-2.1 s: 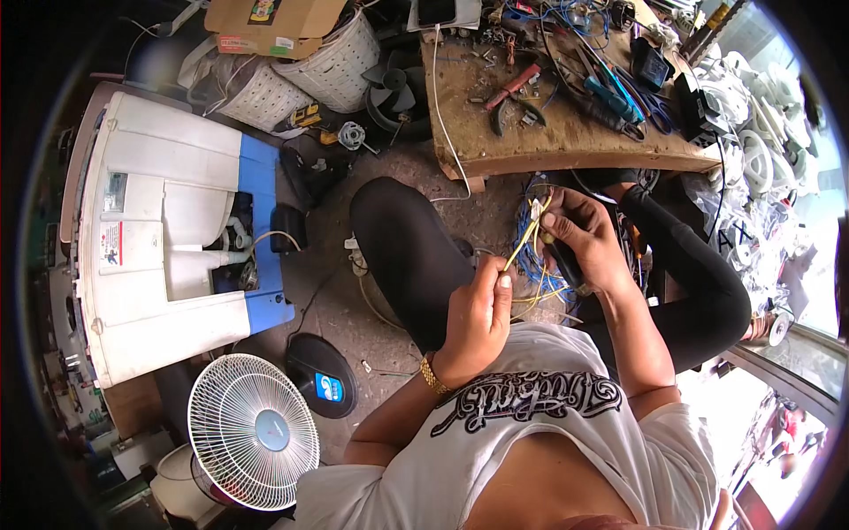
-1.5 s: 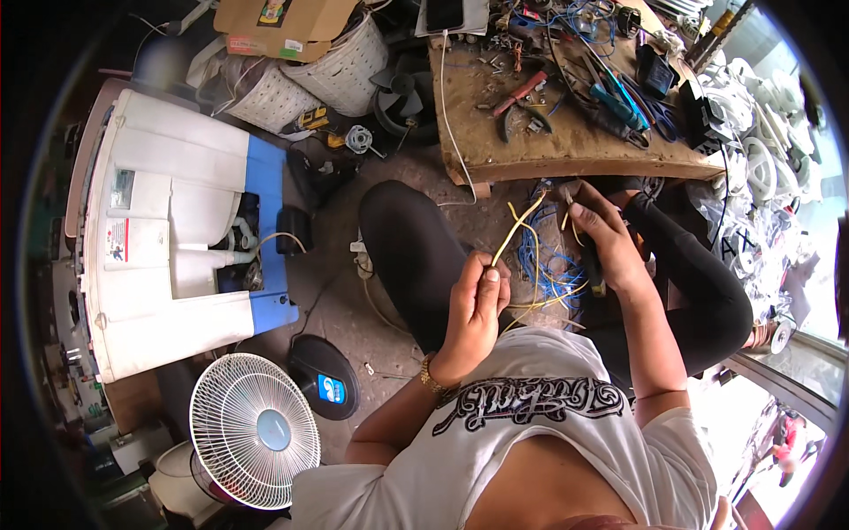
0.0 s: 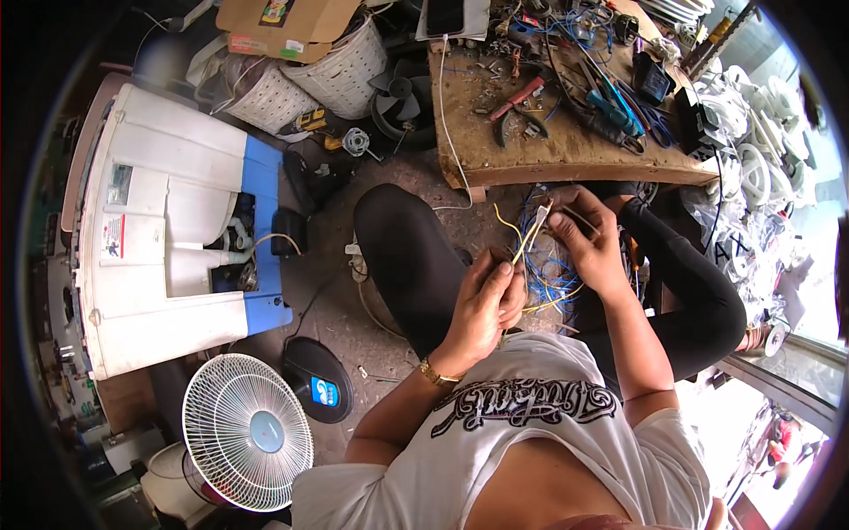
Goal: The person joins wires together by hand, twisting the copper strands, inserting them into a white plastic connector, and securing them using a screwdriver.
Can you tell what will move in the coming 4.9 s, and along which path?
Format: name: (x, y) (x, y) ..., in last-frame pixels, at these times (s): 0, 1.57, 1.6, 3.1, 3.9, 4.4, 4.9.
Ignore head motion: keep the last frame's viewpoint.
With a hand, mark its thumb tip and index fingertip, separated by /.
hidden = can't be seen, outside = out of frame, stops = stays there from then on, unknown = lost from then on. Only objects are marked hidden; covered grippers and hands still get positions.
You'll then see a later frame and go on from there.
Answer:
yellow insulated copper wire: (525, 241) (548, 248) (549, 247) (535, 234) (528, 247) (525, 241) (545, 231)
black and yellow utility knife: (564, 238) hidden hidden (575, 264) hidden hidden (580, 263)
left hand: (508, 264)/(518, 272) (541, 232)/(543, 237) (545, 231)/(547, 236) (537, 257)/(532, 258) (538, 248)/(543, 253) (496, 212)/(504, 217) (534, 219)/(554, 210)
right hand: (554, 211)/(549, 204) (554, 245)/(563, 235) (557, 243)/(566, 233) (547, 263)/(549, 235) (565, 262)/(563, 233) (571, 242)/(575, 240) (569, 198)/(558, 195)

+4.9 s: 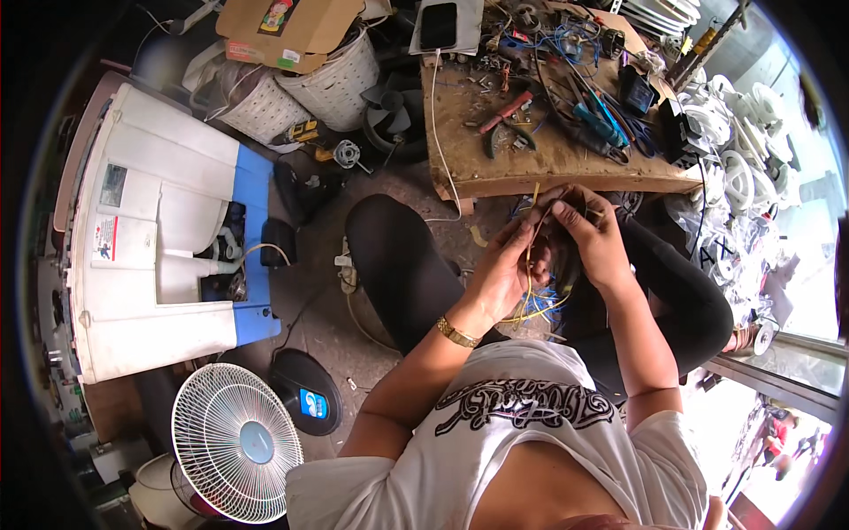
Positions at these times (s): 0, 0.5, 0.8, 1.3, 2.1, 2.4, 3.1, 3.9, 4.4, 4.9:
yellow insulated copper wire: (533, 236) (520, 264) (531, 233) (504, 228) (525, 250) (527, 253) (527, 259) (521, 262) stops
black and yellow utility knife: (568, 265) (588, 232) (597, 216) (557, 310) (557, 275) (559, 277) (561, 278) (559, 281) (563, 279) (565, 276)
left hand: (523, 225)/(542, 216) (520, 242)/(525, 244) (522, 247)/(530, 254) (492, 239)/(504, 254) (508, 266)/(513, 283) (513, 271)/(514, 284) (513, 277)/(515, 284) (510, 281)/(510, 280) (507, 286)/(509, 292) (504, 283)/(508, 289)
right hand: (556, 203)/(545, 201) (535, 250)/(531, 242) (579, 170)/(579, 174) (548, 264)/(532, 261) (533, 252)/(528, 237) (537, 250)/(532, 239) stops

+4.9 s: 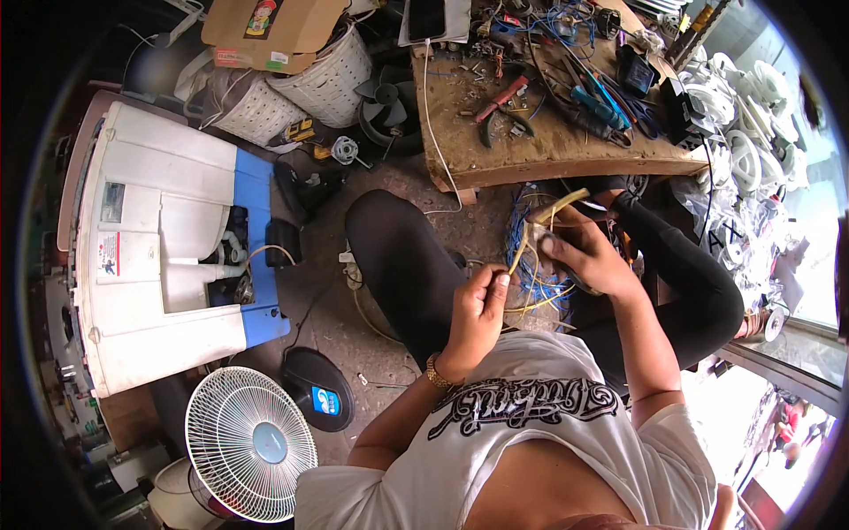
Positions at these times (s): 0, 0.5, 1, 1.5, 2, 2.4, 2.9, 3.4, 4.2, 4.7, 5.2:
yellow insulated copper wire: (520, 252) (524, 249) (511, 250) (512, 252) (539, 244) (504, 261) (527, 254) (562, 232) (497, 213) (518, 180) (522, 174)
black and yellow utility knife: (568, 269) (550, 269) (533, 270) (541, 299) (562, 253) (515, 317) (692, 292) (756, 237) (662, 145) hidden hidden
left hand: (506, 277)/(510, 283) (513, 268)/(520, 278) (497, 224)/(513, 233) (503, 220)/(508, 227) (532, 219)/(534, 219) (491, 233)/(496, 226) (457, 239)/(454, 244) (511, 228)/(526, 248) (459, 269)/(472, 260) (494, 210)/(496, 201) (500, 204)/(502, 197)
right hand: (541, 249)/(535, 231) (557, 234)/(556, 225) (545, 229)/(544, 237) (534, 262)/(536, 264) (592, 198)/(582, 207) (513, 250)/(513, 264) (738, 192)/(735, 209) (786, 158)/(792, 183) (692, 107)/(679, 105) (677, 137)/(688, 154) (681, 161)/(679, 162)

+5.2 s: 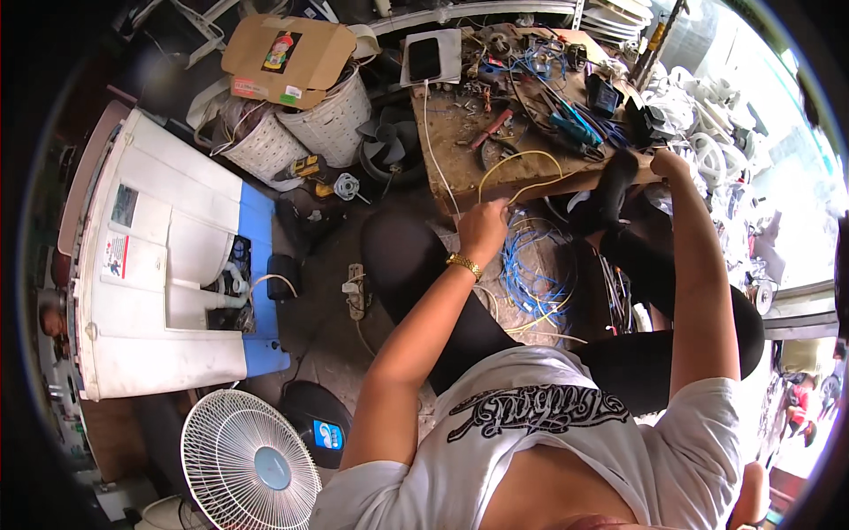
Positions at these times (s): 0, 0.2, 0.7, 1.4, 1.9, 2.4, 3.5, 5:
yellow insulated copper wire: (520, 191) (521, 193) (501, 223) (516, 222) (536, 197) (539, 210) (518, 209) (526, 212)
black and yellow utility knife: hidden hidden (540, 193) (537, 249) (561, 227) (553, 226) (520, 247) (556, 230)
left hand: (505, 210)/(506, 206) (505, 216)/(507, 210) (466, 239)/(471, 241) (476, 245)/(483, 246) (527, 206)/(540, 208) (521, 237)/(526, 227) (483, 239)/(482, 239) (480, 261)/(478, 261)
right hand: (657, 168)/(656, 170) (644, 173)/(648, 172) (552, 152)/(543, 152) (529, 224)/(516, 222) (554, 189)/(548, 193) (535, 213)/(547, 212) (501, 233)/(494, 232) (541, 202)/(539, 207)

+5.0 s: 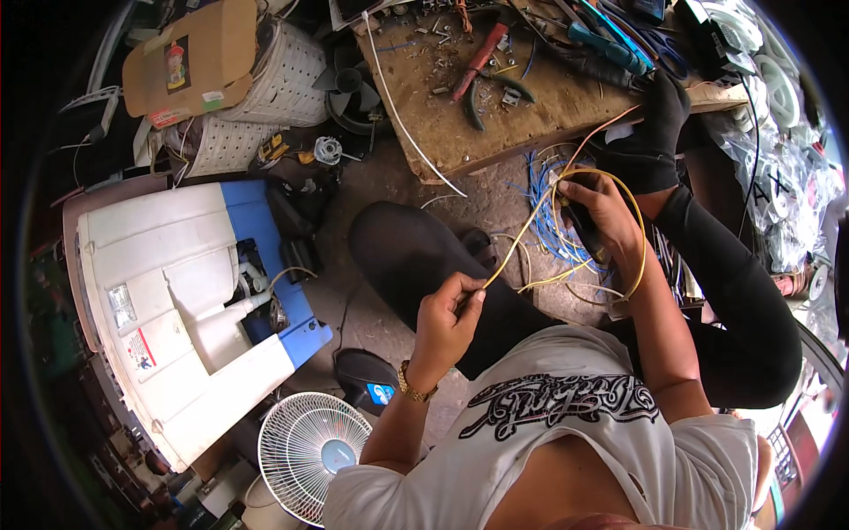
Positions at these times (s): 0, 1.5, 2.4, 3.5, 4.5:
yellow insulated copper wire: (539, 208) (520, 203) (515, 130) (529, 214) (484, 228)
black and yellow utility knife: (585, 228) (596, 203) (589, 136) (578, 139) (463, 305)
left hand: (481, 295)/(479, 293) (392, 251)/(406, 241) (464, 241)/(423, 216) (451, 358)/(465, 341) (423, 308)/(424, 301)
right hand: (561, 185)/(559, 189) (606, 143)/(601, 140) (611, 73)/(598, 71) (590, 75)/(584, 79) (440, 297)/(434, 285)

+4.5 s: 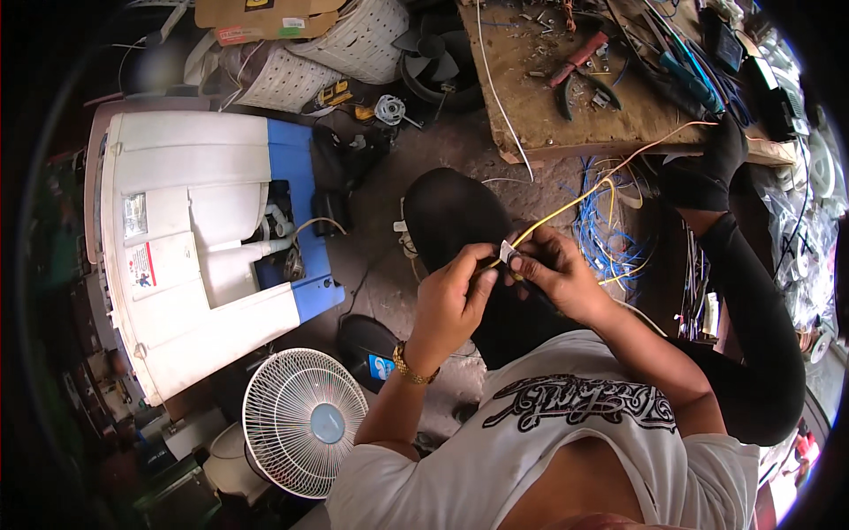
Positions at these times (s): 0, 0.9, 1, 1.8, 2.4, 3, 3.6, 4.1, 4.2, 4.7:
yellow insulated copper wire: (570, 204) (575, 200) (574, 198) (581, 208) (576, 208) (597, 213) (606, 193) (533, 203) (542, 223) (572, 169)
black and yellow utility knife: (533, 276) (542, 273) (567, 263) (543, 277) (591, 258) (623, 247) (637, 211) (633, 200) (634, 200) (616, 211)
left hand: (493, 270)/(494, 264) (503, 271)/(504, 273) (498, 280)/(501, 285) (501, 279)/(509, 299) (510, 291)/(516, 306) (538, 302)/(550, 313) (604, 178)/(606, 198) (391, 221)/(407, 218) (419, 215)/(448, 188) (524, 304)/(495, 229)
right hand: (513, 262)/(507, 250) (524, 255)/(519, 250) (553, 232)/(548, 233) (527, 261)/(520, 252) (576, 218)/(571, 217) (622, 200)/(612, 189) (629, 150)/(613, 150) (648, 142)/(638, 146) (653, 140)/(643, 143) (649, 150)/(637, 154)

